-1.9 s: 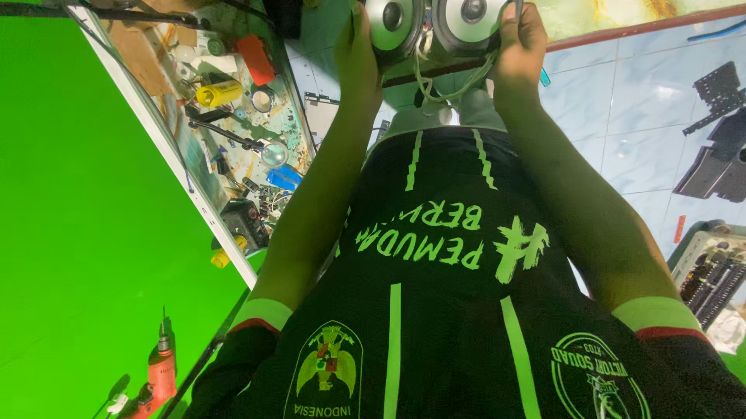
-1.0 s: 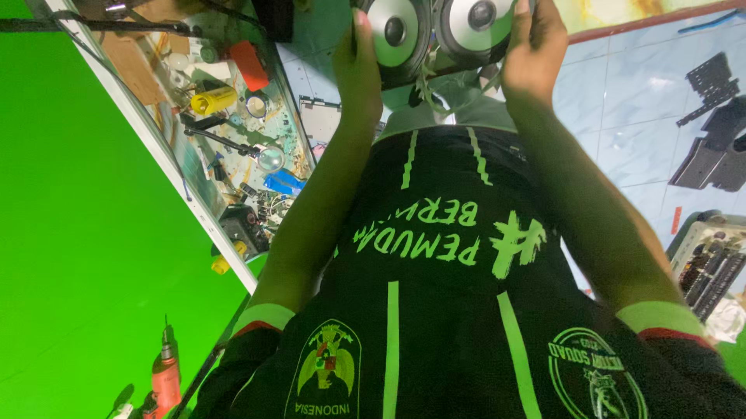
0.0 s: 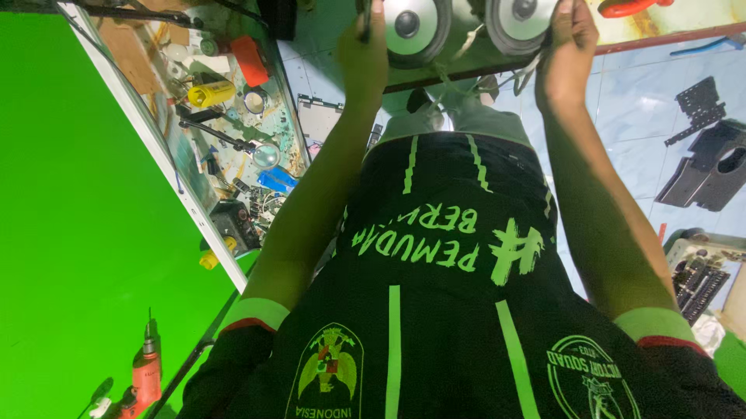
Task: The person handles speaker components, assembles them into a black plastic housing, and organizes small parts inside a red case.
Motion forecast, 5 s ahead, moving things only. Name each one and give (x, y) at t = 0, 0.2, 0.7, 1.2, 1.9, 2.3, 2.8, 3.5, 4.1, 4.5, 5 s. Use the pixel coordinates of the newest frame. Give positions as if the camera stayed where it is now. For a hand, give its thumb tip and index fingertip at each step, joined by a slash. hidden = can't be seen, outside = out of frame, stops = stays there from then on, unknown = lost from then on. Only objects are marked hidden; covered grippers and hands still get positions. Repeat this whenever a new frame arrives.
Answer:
round speaker with silver cone: (407, 23) (417, 26) (430, 26) (418, 33) stops
round speaker with silver cone: (522, 12) (522, 14) (522, 14) (515, 24) (504, 24) (509, 21) (522, 16) stops
small black plastic ring: hidden hidden hidden hidden hidden (373, 53) (385, 65) (428, 101) (444, 81) (450, 64) (455, 67)
left hand: (375, 9)/(379, 41) (392, 8)/(390, 39) (406, 6)/(405, 25) (382, 11)/(378, 23) (371, 37)/(371, 28) (386, 64)/(379, 53) (383, 63)/(386, 52) (415, 90)/(423, 83) (425, 72)/(437, 56) (425, 71)/(432, 35) (428, 52)/(436, 50)
right hand: (564, 2)/(545, 3) (566, 3)/(550, 13) (562, 2)/(548, 13) (556, 12)/(557, 12) (534, 19)/(538, 29) (522, 38)/(562, 7) (441, 80)/(436, 50) (450, 90)/(450, 87) (466, 91)/(461, 73) (469, 75)/(476, 50) (478, 64)/(477, 65)

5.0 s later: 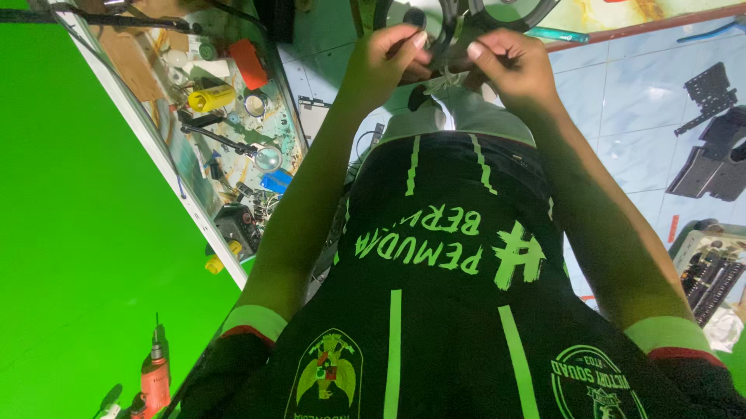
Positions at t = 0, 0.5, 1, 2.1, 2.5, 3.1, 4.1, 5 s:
small black plastic ring: (448, 54) (473, 27) outside outside hidden hidden hidden hidden
left hand: (421, 41)/(430, 39) (442, 19)/(450, 21) (478, 23)/outside (701, 21)/(667, 43) outside outside outside outside
right hand: (473, 51)/(472, 53) (501, 21)/(490, 34) (536, 19)/(534, 2) outside outside outside outside outside

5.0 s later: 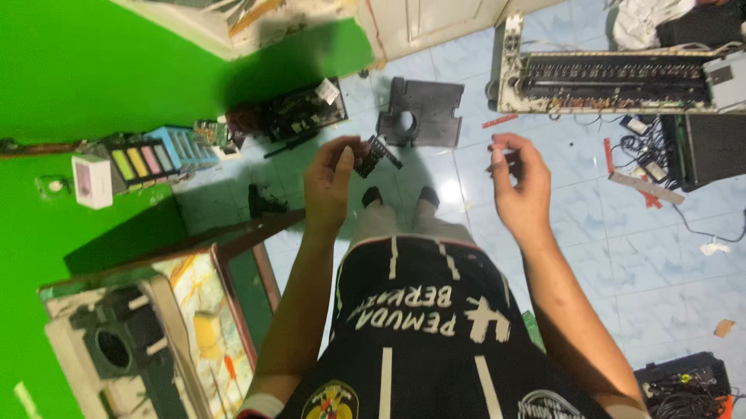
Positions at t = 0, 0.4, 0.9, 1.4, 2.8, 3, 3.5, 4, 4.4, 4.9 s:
black plastic housing with round hole: (421, 113) (421, 113) (421, 113) (421, 113) (417, 145) (418, 141) (419, 119) (368, 143) (321, 212) (264, 327)
left hand: (349, 153)/(357, 142) (356, 131)/(364, 124) (373, 130)/(376, 129) (380, 145)/(379, 144) (376, 163)/(363, 153) (368, 166)/(355, 155) (341, 168)/(330, 158) (280, 225)/(275, 204) (250, 327)/(235, 296) outside
right hand: (495, 155)/(497, 143) (472, 132)/(473, 121) (437, 132)/(438, 128) (427, 148)/(429, 145) (421, 167)/(428, 158) (426, 164)/(433, 150) (435, 160)/(437, 128) (451, 143)/(500, 74) (408, 161)/(426, 108) (313, 251)/(313, 214)

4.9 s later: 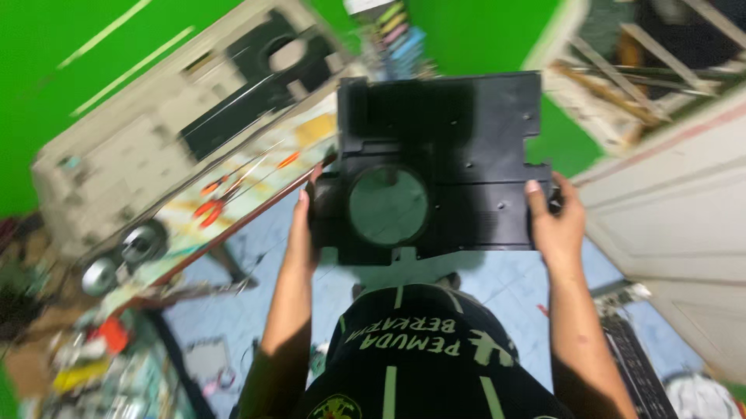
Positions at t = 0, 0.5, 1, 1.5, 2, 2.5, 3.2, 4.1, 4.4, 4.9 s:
black plastic housing with round hole: (434, 169) (292, 175) (214, 160) (176, 149) (139, 165) (132, 184) (152, 189) (168, 195) (169, 197) (141, 191)
left hand: (305, 188)/(321, 170) (179, 266)/(158, 226) (118, 248)/(101, 230) (69, 224)/(53, 215) (12, 215)/outside (17, 211)/(14, 208) (59, 224)/(44, 217) (73, 215)/(58, 208) (82, 215)/(56, 208) (80, 209)/(53, 195)
right hand: (531, 184)/(551, 173) (376, 168)/(383, 155) (290, 125)/(290, 119) (236, 99)/(238, 92) (193, 121)/(195, 101) (174, 133)/(174, 119) (170, 159)/(175, 137) (187, 171)/(196, 153) (188, 173)/(199, 152) (105, 201)/(100, 179)

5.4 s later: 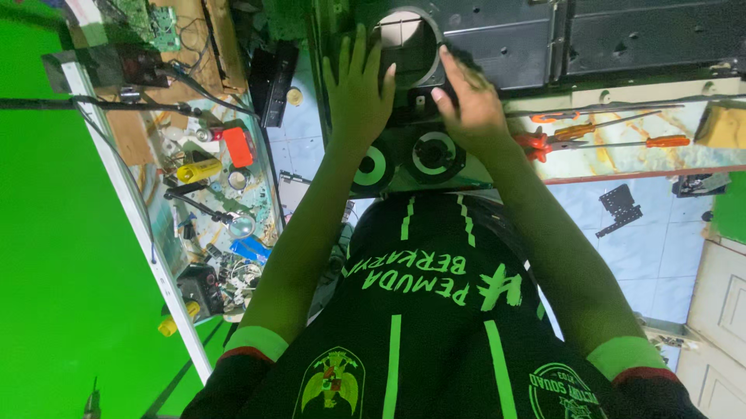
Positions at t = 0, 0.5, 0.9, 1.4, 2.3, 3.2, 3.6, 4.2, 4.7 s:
black plastic housing with round hole: (455, 49) (445, 33) stops
left hand: (392, 67)/(375, 32) (442, 106)/(437, 67) (518, 151)/(514, 140) (606, 223)/(598, 210) (566, 247)/(552, 257) (439, 268)/(436, 266) (429, 284)/(425, 270) (345, 315)/(335, 303) (308, 350)/(333, 365)
right hand: (439, 89)/(448, 44) (505, 115)/(519, 76) (623, 152)/(625, 152) outside (713, 234)/(709, 238) (561, 262)/(563, 268) (561, 280)/(564, 273) (490, 256)/(489, 248) (382, 214)/(394, 216)

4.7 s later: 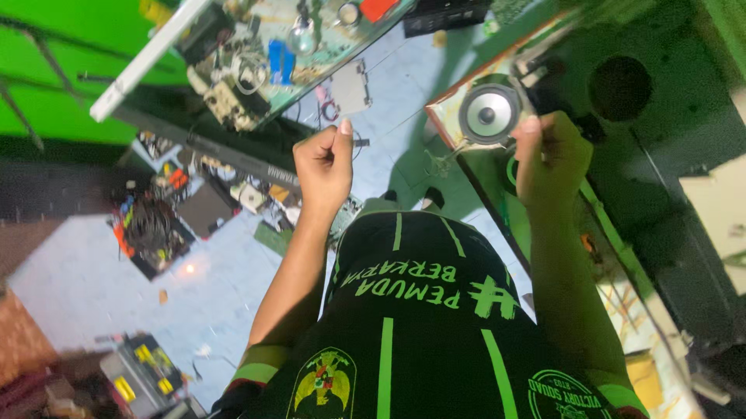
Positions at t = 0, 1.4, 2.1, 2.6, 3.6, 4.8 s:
red rectangular case: (379, 7) (379, 7) (379, 7) outside (388, 9) (421, 13)
left hand: (347, 124)/(336, 159) outside (368, 25)/(364, 23) (380, 39)/(371, 42) (370, 16)/(366, 20) outside
right hand: (529, 120)/(522, 135) outside outside outside (413, 15)/(416, 15) (461, 58)/(470, 49)

